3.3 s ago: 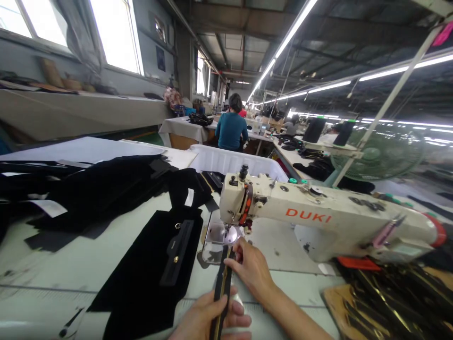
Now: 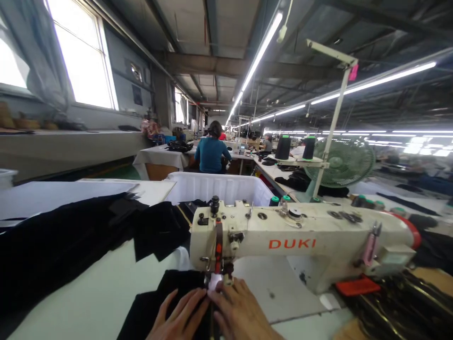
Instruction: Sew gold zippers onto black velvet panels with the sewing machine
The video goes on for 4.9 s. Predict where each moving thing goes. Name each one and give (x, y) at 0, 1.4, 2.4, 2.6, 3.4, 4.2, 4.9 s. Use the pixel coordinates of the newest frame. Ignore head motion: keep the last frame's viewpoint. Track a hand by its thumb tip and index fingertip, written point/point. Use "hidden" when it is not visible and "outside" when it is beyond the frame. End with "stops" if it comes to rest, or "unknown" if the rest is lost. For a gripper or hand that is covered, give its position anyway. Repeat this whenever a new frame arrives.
gold zipper on black tape: (213, 321) outside outside outside outside outside outside
black velvet panel with leather tab: (166, 310) (161, 331) (160, 337) (160, 335) outside outside outside
left hand: outside/(214, 298) (198, 327)/(211, 289) (195, 327)/(212, 290) (196, 325)/(211, 286) outside outside outside
right hand: (211, 313)/(204, 290) (218, 305)/(207, 290) (220, 311)/(208, 291) (222, 311)/(209, 292) outside outside outside

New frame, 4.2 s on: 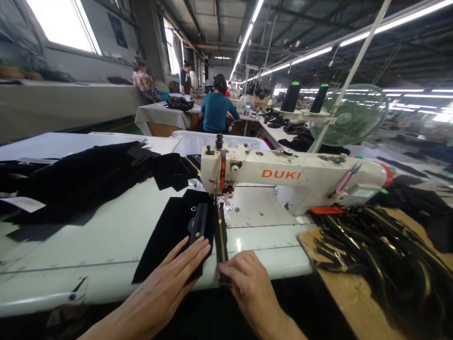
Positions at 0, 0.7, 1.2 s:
left hand: (192, 275)/(211, 249) (194, 283)/(219, 261) (202, 291)/(225, 253)
right hand: (227, 273)/(214, 270) (221, 283)/(210, 277) (229, 238)/(212, 224)

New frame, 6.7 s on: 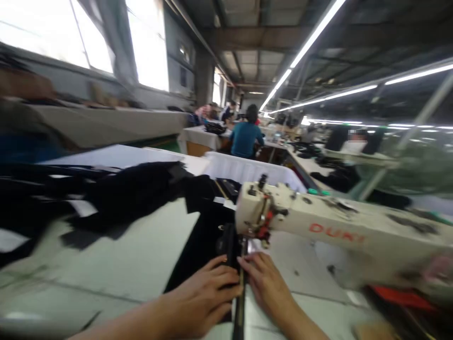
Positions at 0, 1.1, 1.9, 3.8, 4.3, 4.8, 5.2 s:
gold zipper on black tape: (241, 283) (247, 260) (248, 253) hidden hidden (250, 272) (252, 300)
black velvet panel with leather tab: (204, 255) (215, 235) (217, 227) hidden hidden (285, 269) (293, 302)
plain black velvet panel: hidden hidden hidden hidden (130, 188) (143, 187) (212, 278)
sewn velvet panel pair with zipper: (207, 191) (207, 191) (207, 191) (216, 190) hidden hidden hidden
left hand: (237, 312)/(255, 299) (239, 272)/(253, 262) (238, 267)/(250, 255) (220, 215)/(220, 204) (189, 224)/(191, 208) (147, 199)/(141, 199) (215, 300)/(214, 305)

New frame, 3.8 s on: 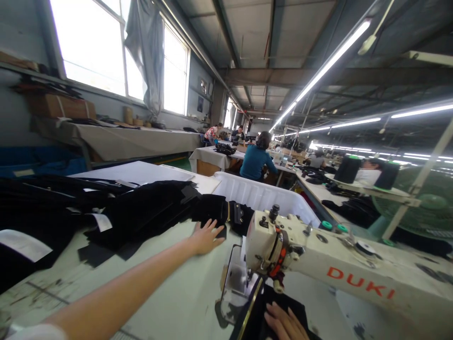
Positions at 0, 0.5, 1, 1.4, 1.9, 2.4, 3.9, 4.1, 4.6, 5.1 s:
gold zipper on black tape: hidden hidden (254, 315) outside outside (255, 326) (251, 316) (250, 318) (252, 318) (252, 314)
black velvet panel with leather tab: hidden hidden (293, 315) outside outside (303, 339) (296, 325) (297, 328) (296, 327) (295, 321)
plain black velvet panel: hidden (142, 205) (154, 205) (213, 318) (219, 320) (223, 299) (220, 282) (220, 284) (220, 284) (218, 287)
left hand: (224, 240)/(224, 227) (191, 248)/(195, 230) (154, 216)/(149, 216) outside (237, 313)/(244, 301) outside/(263, 306) (232, 321)/(258, 295) (228, 316)/(257, 298) (232, 322)/(260, 296) (232, 332)/(258, 289)

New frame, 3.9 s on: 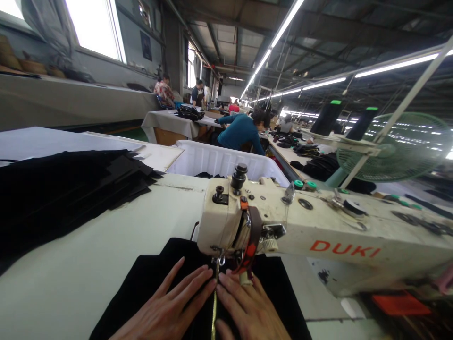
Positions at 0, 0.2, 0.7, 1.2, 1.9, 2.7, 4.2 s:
gold zipper on black tape: (214, 312) (214, 313) (215, 314) (214, 312) (215, 306) (213, 317) outside
black velvet panel with leather tab: (269, 302) (270, 304) (270, 304) (269, 305) (267, 300) (265, 305) outside
plain black velvet panel: (156, 297) (157, 297) (155, 303) (152, 305) (155, 298) (154, 309) outside
left hand: (189, 324)/(223, 287) (185, 317)/(221, 289) (188, 327)/(225, 288) (191, 337)/(223, 279) (191, 334)/(221, 276) (191, 331)/(220, 274) outside
right hand: (226, 309)/(215, 287) (226, 310)/(215, 286) (217, 316)/(216, 286) (222, 311)/(218, 284) (222, 302)/(214, 280) (224, 300)/(212, 275) outside

